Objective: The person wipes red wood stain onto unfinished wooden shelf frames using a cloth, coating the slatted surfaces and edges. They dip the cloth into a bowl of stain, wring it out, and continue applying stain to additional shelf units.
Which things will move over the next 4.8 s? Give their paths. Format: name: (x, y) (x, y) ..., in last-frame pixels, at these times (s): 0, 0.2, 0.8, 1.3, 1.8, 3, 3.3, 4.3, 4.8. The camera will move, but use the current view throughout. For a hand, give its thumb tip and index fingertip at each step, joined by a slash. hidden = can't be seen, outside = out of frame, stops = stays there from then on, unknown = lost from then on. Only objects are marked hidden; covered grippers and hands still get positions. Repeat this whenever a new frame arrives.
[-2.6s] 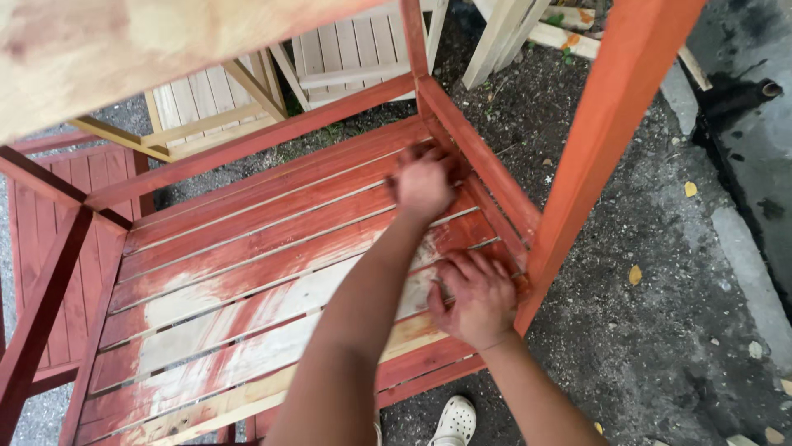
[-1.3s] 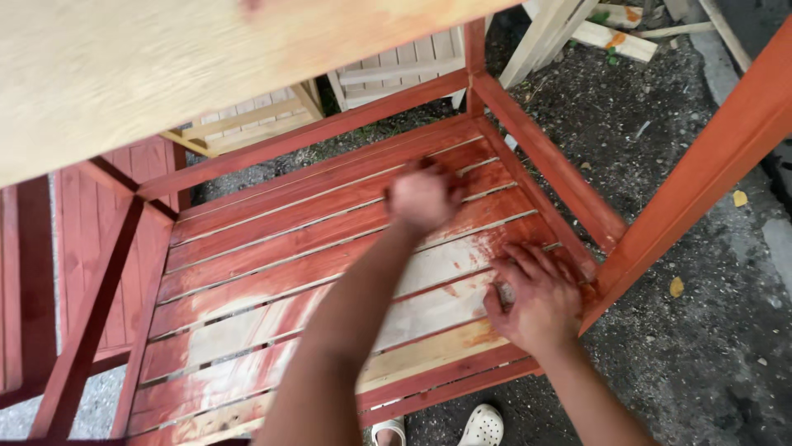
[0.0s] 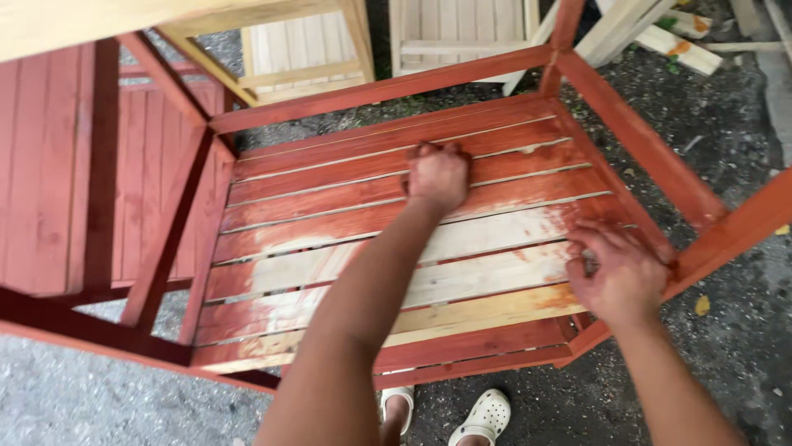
red stain-soaked cloth: (441, 159) (355, 176) (272, 198) (530, 145) (391, 169) (536, 189) (578, 175) (588, 167) (504, 183)
left hand: (453, 175)/(450, 170) (370, 187)/(368, 180) (300, 205)/(291, 199) (567, 163)/(564, 160) (406, 183)/(408, 173) (561, 208)/(556, 204) (597, 193)/(590, 187) (610, 185)/(601, 179) (524, 189)/(516, 186)
right hand: (576, 248)/(576, 234) (580, 250)/(580, 225) (567, 250)/(569, 222) (570, 256)/(577, 227) (574, 249)/(578, 224) (562, 256)/(569, 232) (573, 256)/(575, 248) (570, 263)/(575, 252) (578, 251)/(579, 244)

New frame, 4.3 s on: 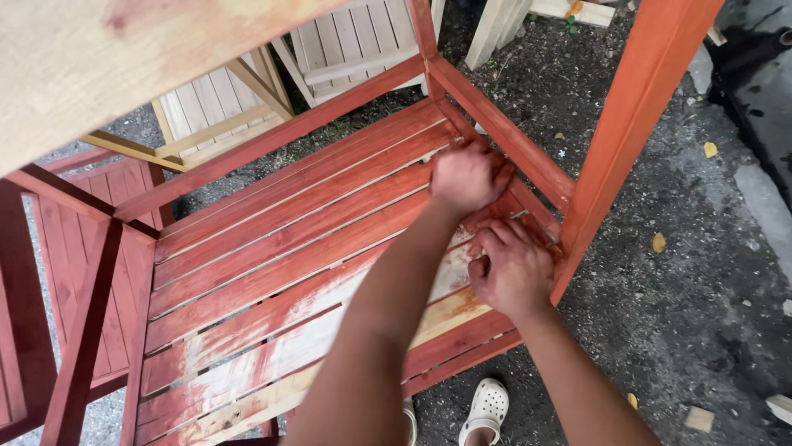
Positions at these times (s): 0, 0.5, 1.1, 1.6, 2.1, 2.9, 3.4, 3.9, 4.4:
red stain-soaked cloth: (483, 159) (415, 192) (196, 282) (296, 233) (343, 214) (210, 279) (394, 194) (213, 276) (246, 265)
left hand: (506, 171)/(499, 166) (433, 194)/(427, 191) (211, 273)/(204, 274) (311, 230)/(308, 227) (358, 214)/(356, 212) (226, 268)/(222, 266) (414, 197)/(407, 197) (230, 266)/(224, 263) (262, 258)/(257, 256)
right hand: (481, 257)/(481, 246) (488, 243)/(486, 236) (391, 270)/(404, 237) (387, 275)/(401, 238) (389, 277)/(403, 242) (388, 278)/(401, 244) (394, 271)/(403, 246) (407, 267)/(411, 246) (473, 241)/(478, 231)

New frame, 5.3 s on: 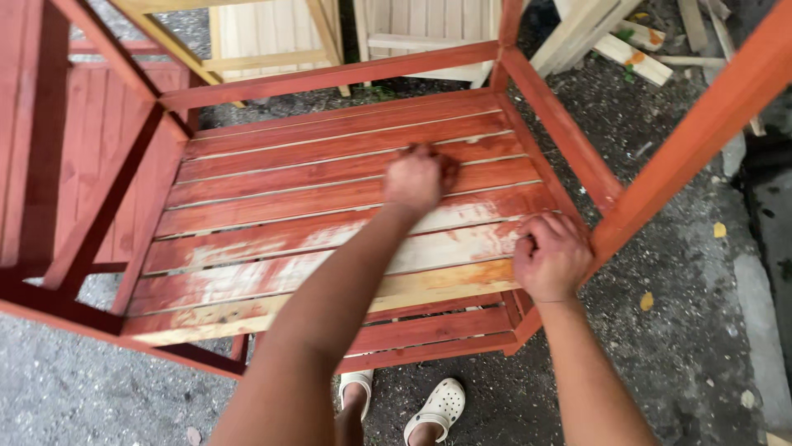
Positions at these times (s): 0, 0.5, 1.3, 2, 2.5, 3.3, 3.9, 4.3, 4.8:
red stain-soaked cloth: (434, 166) (201, 199) (496, 199) (284, 230) (483, 204) (364, 203) (214, 231) (405, 197) (192, 235)
left hand: (451, 171)/(447, 170) (214, 185)/(197, 193) (510, 214)/(509, 206) (297, 255)/(304, 239) (496, 226)/(496, 215) (378, 206)/(372, 204) (228, 227)/(217, 229) (445, 208)/(440, 200) (202, 223)/(186, 235)
right hand: (529, 235)/(527, 234) (536, 226)/(532, 227) (518, 249)/(525, 238) (521, 249)/(531, 237) (517, 254)/(528, 239) (534, 246)/(550, 223) (442, 272)/(509, 218) (441, 293)/(510, 216) (437, 293)/(506, 217)

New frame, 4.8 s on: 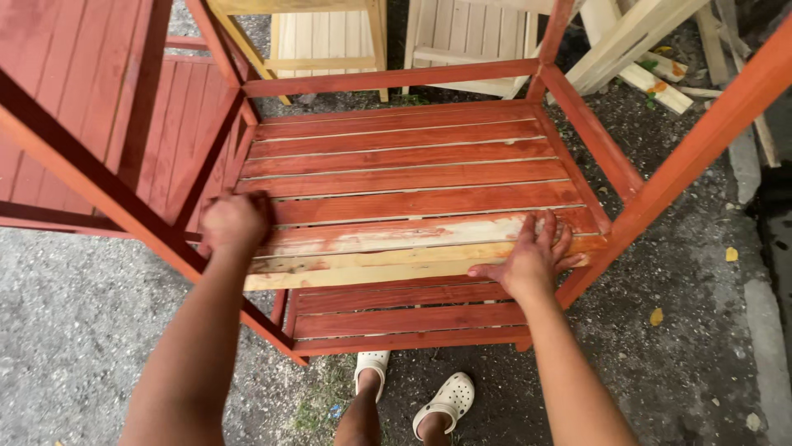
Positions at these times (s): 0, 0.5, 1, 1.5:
red stain-soaked cloth: (254, 208) (395, 191) (553, 173) (368, 194)
left hand: (264, 198)/(248, 208) (428, 197)/(411, 199) (573, 191)/(569, 187) (383, 202)/(383, 196)
right hand: (468, 276)/(535, 214) (516, 269)/(558, 240) (525, 271)/(562, 237) (523, 268)/(565, 238)

